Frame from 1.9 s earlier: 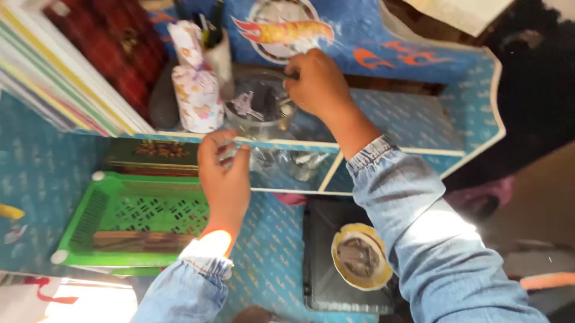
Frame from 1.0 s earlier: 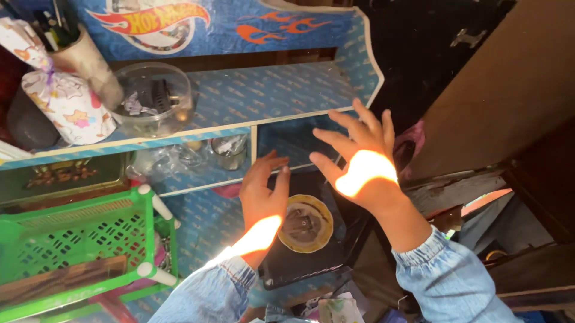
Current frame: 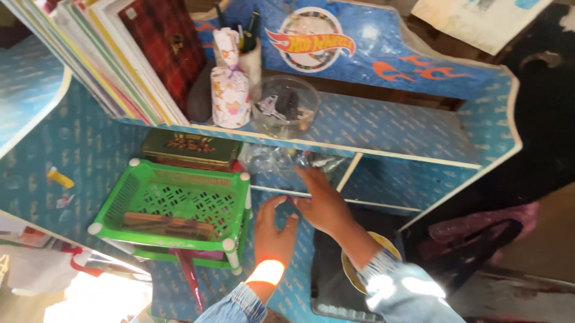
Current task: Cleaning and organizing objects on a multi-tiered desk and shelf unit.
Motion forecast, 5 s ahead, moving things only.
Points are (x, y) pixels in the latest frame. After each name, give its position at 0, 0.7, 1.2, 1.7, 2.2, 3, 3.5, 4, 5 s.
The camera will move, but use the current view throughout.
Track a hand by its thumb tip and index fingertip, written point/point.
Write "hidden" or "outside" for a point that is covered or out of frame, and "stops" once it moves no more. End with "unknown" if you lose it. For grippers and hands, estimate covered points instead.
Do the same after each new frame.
clear crumpled plastic bag: (272, 161) (276, 165) (293, 168) (311, 190) (379, 281) hidden hidden hidden hidden
clear drinking glass: (325, 166) (325, 166) (325, 166) (325, 166) (325, 166) (326, 169) (316, 192) (297, 183) (277, 202)
white crumpled wrapper: (326, 162) (326, 162) (326, 162) (326, 162) (326, 162) (323, 173) (320, 181) (307, 163) (310, 170)
left hand: (293, 217)/(283, 198) (248, 200)/(233, 170) (258, 160)/(263, 178) (287, 231)/(293, 188) (362, 257)/(357, 236) (296, 199)/(280, 173) (295, 215)/(281, 168) (305, 208)/(281, 152) (273, 230)/(253, 162)
right hand: (297, 202)/(297, 168) (283, 181)/(283, 163) (329, 182)/(341, 158) (345, 221)/(343, 207) (391, 285)/(370, 251) (318, 179)/(323, 156) (315, 202)/(319, 195) (296, 177)/(302, 121) (346, 148)/(352, 135)

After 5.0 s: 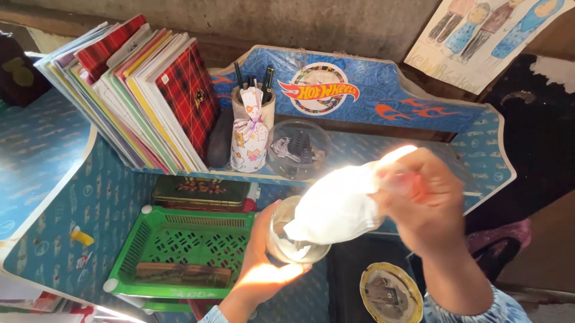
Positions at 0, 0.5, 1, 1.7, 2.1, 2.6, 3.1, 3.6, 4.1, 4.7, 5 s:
clear drinking glass: (295, 237) (306, 233) (324, 222) (344, 129) (342, 122) stops
white crumpled wrapper: (334, 206) (311, 208) (324, 210) (346, 117) (346, 108) stops
yellow-rimmed dish with nail clippers: (391, 294) (391, 294) (391, 294) (391, 294) (391, 294) (391, 294) (391, 294) (372, 278) (289, 207) (282, 198) (282, 198)
black hard plastic case: (368, 283) (368, 283) (368, 283) (368, 283) (368, 283) (368, 283) (368, 283) (368, 283) (368, 283) (391, 272) (400, 278)
left hand: (307, 269)/(280, 203) (311, 250)/(299, 199) (326, 246)/(311, 190) (319, 196)/(298, 157) (298, 192)/(287, 166) (272, 201)/(262, 186) (329, 225)/(324, 217) (337, 264)/(327, 250) (289, 252)/(268, 230) (348, 274)/(331, 255) (353, 280)/(339, 271)
right hand: (380, 189)/(387, 179) (335, 217)/(312, 194) (344, 243)/(329, 213) (335, 132)/(348, 109) (353, 162)/(360, 152) (321, 201)/(316, 192) (406, 242)/(400, 234) (388, 272)/(385, 264) (302, 219)/(301, 216) (406, 254)/(406, 258) (402, 273)/(398, 278)

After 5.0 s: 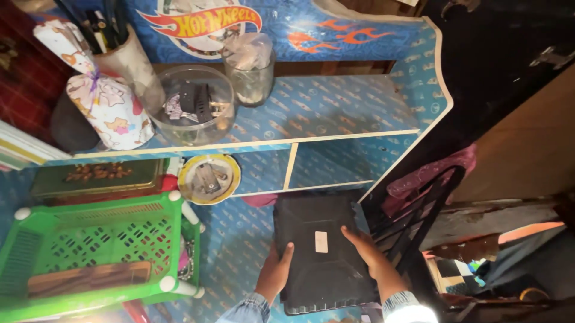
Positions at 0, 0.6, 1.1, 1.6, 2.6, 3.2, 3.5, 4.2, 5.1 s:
black hard plastic case: (322, 249) (315, 252) outside hidden hidden hidden hidden outside outside
left hand: (290, 244)/(279, 235) (277, 245)/(268, 238) outside/(34, 273) unknown
right hand: (342, 227)/(341, 230) (365, 242)/(357, 239) (280, 211)/(255, 198) unknown

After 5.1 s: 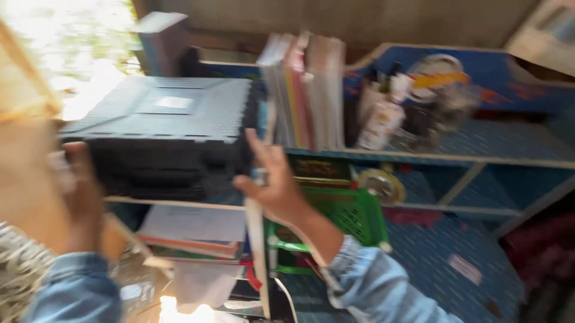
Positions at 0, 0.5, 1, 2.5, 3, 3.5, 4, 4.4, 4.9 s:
pink cloth: (413, 217) (413, 217) (413, 217) (480, 250) (413, 219) (435, 241) (477, 285) (447, 283) (440, 302)
red and white ID card: (465, 268) (465, 268) (465, 268) (465, 268) (465, 268) (465, 268) (465, 268) (465, 268) (483, 283)
right hand: (234, 184)/(250, 131) (260, 210)/(279, 167) (391, 217)/(407, 188) (504, 227)/(505, 218) (471, 141)/(473, 133) (451, 234)/(455, 195) (487, 273)/(502, 259) (451, 305)/(452, 281) (490, 295)/(502, 283)

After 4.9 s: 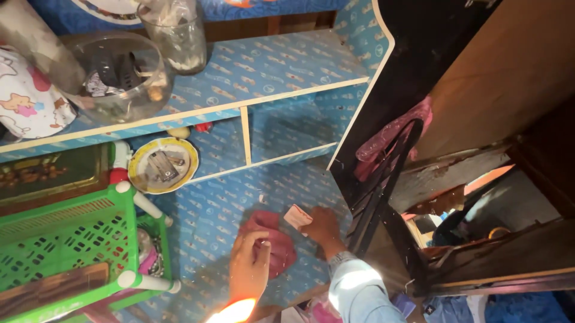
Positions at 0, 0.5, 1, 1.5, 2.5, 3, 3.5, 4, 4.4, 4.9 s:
pink cloth: (269, 242) (269, 242) (269, 242) (269, 242) (269, 242) (269, 242) (269, 242) (260, 235) (216, 227) (343, 193)
red and white ID card: (297, 217) (264, 198) (209, 213) (110, 153) (93, 96) (110, 97) stops
left hand: (266, 243)/(264, 233) (250, 209)/(253, 190) (175, 223)/(202, 205) (29, 246)/(44, 228) outside/(12, 257) (28, 260)/(47, 250) (78, 245)/(92, 240) (208, 267)/(207, 251) (211, 243)/(201, 228) (218, 249)/(209, 237)
right hand: (301, 229)/(312, 212) (279, 235)/(269, 205) (237, 203)/(229, 191) (140, 155)/(132, 126) (116, 83)/(113, 75) (124, 84)/(120, 80) (244, 208)/(248, 200) (250, 252)/(266, 223) (208, 241)/(206, 219) (334, 188)/(339, 178)

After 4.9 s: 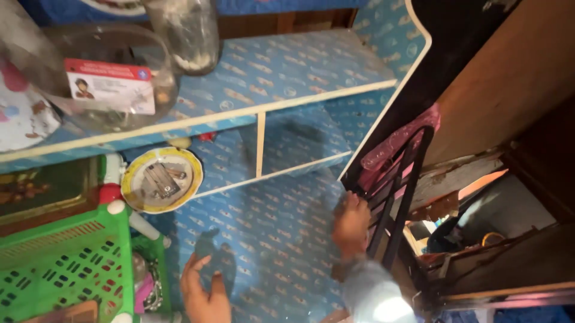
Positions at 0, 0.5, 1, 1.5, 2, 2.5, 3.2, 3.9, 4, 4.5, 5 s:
pink cloth: (350, 208) (270, 205) (315, 229) (319, 271) (248, 243) (296, 155) (306, 142) (320, 168) (348, 176) (245, 89) (305, 70)
left hand: (217, 277)/(207, 262) (197, 280)/(185, 268) (209, 277)/(197, 262) (196, 286)/(187, 269) (197, 287)/(188, 270) (265, 218)/(261, 203) (293, 161)/(296, 144) (271, 185)/(270, 169) (274, 176)/(273, 165) (228, 131)/(220, 97) (228, 134)/(223, 100)
right hand: (345, 204)/(350, 192) (258, 213)/(263, 196) (304, 234)/(312, 224) (321, 277)/(330, 258) (246, 267)/(249, 246) (298, 177)/(304, 156) (297, 162)/(302, 154) (305, 162)/(298, 138) (316, 179)/(308, 158) (238, 108)/(242, 93) (284, 92)/(295, 81)

